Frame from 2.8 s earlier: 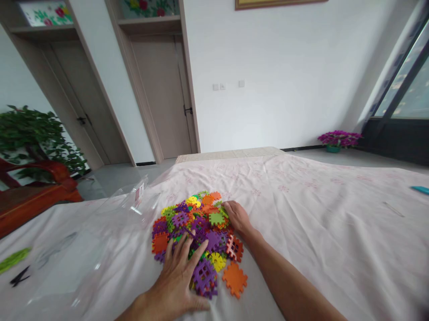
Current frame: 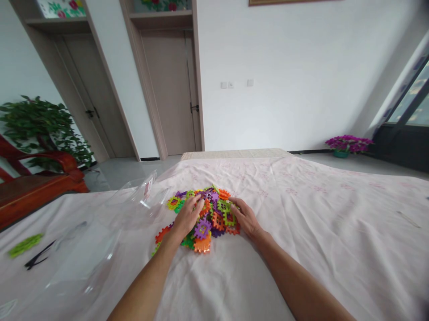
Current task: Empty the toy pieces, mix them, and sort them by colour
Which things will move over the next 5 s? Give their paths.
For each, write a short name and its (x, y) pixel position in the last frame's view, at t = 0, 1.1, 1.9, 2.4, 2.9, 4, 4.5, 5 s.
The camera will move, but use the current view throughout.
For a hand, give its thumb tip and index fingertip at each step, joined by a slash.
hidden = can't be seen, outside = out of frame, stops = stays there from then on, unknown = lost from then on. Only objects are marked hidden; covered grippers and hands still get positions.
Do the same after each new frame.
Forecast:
pile of colourful interlocking toy pieces: (204, 217) (208, 221) (213, 220) (210, 220) (209, 221) (213, 219) (218, 223) (213, 224)
right hand: (232, 206)/(228, 200) (235, 203)/(231, 200) (243, 199)/(238, 197) (243, 198)/(237, 198) (243, 198)/(236, 198) (242, 198)/(235, 199) (251, 195)/(239, 194) (249, 196)/(239, 195)

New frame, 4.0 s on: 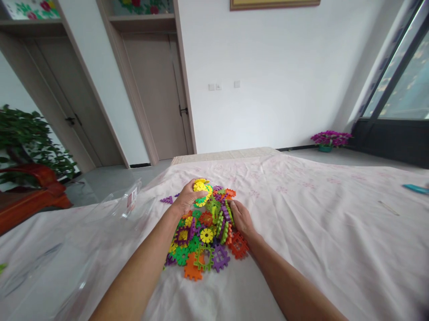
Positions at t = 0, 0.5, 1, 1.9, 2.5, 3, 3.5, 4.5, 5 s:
pile of colourful interlocking toy pieces: (202, 227) (207, 231) (202, 232) (206, 232) (204, 232) (206, 233) (213, 230) (196, 218) (194, 219)
left hand: (209, 192)/(206, 181) (221, 211)/(221, 199) (186, 231)/(190, 212) unknown
right hand: (232, 201)/(225, 203) (240, 198)/(229, 197) (239, 199)/(228, 198) (235, 200)/(227, 200) (235, 200)/(228, 200) (236, 201)/(228, 200) (234, 201)/(227, 200) (220, 187)/(217, 187) (216, 195)/(209, 196)

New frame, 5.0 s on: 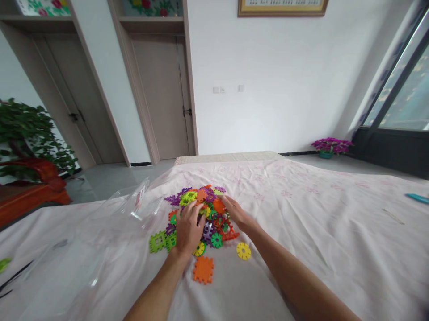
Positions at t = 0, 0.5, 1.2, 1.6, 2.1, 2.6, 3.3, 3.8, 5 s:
pile of colourful interlocking toy pieces: (202, 220) (193, 219) (198, 221) (197, 219) (199, 221) (190, 219) (186, 234) (189, 233) (183, 234)
clear plastic package with label: (134, 206) (134, 206) (134, 206) (134, 206) (134, 206) (134, 206) (134, 206) (134, 206) (89, 217)
left hand: (203, 216)/(205, 205) (240, 260)/(239, 251) (187, 216)/(185, 206) (187, 215)/(184, 205) (183, 214)/(183, 204) (227, 250)/(228, 244) (204, 208)/(206, 202) (189, 207)/(181, 200) (134, 221)/(132, 221)
right hand: (225, 196)/(217, 197) (227, 204)/(217, 206) (225, 197)/(221, 202) (215, 192)/(211, 191) (229, 198)/(225, 197) (219, 214)/(213, 206) (211, 217)/(199, 227) (219, 206)/(212, 217) (217, 207)/(211, 217)

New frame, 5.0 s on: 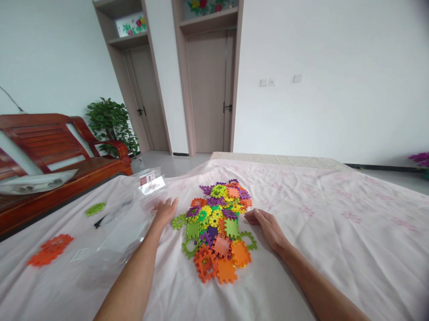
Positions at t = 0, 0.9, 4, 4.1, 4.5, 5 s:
pile of colourful interlocking toy pieces: (217, 225) (225, 221) (205, 230) (205, 231) (210, 235) (210, 234)
left hand: (177, 201)/(175, 200) (248, 197)/(242, 189) (184, 201)/(183, 198) (184, 202)/(182, 198) (187, 206)/(180, 196) (196, 225)/(205, 217)
right hand: (255, 209)/(246, 217) (270, 204)/(259, 212) (202, 191)/(199, 192) (205, 193)/(202, 194) (223, 205)/(222, 202) (216, 240)/(213, 209)

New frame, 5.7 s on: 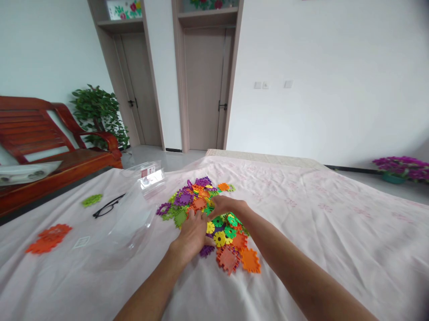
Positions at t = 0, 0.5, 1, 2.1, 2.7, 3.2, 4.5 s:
pile of colourful interlocking toy pieces: (210, 221) (209, 221) (211, 217) (209, 216) (207, 213) (209, 218) (210, 214)
left hand: (217, 242)/(209, 223) (213, 231)/(207, 204) (213, 226)/(209, 206) (252, 285)/(245, 240) (219, 219)/(224, 217) (220, 225)/(221, 211) (229, 229)/(227, 217)
right hand: (211, 223)/(214, 210) (205, 219)/(212, 215) (213, 196)/(221, 196) (223, 187)/(220, 186) (270, 226)/(265, 220) (270, 226)/(265, 222) (275, 226)/(268, 223)

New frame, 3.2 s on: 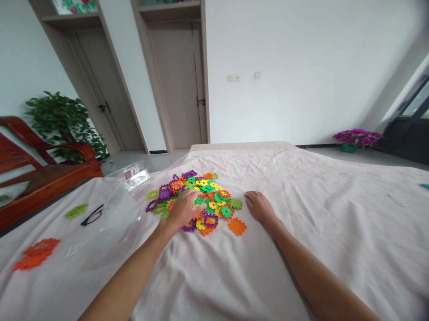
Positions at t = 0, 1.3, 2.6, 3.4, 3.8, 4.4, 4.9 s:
left hand: (204, 204)/(204, 193) (213, 207)/(211, 198) (200, 181)/(205, 179) (209, 189)/(213, 184) (195, 179)/(198, 180) (205, 193)/(211, 184) (206, 186)/(209, 181)

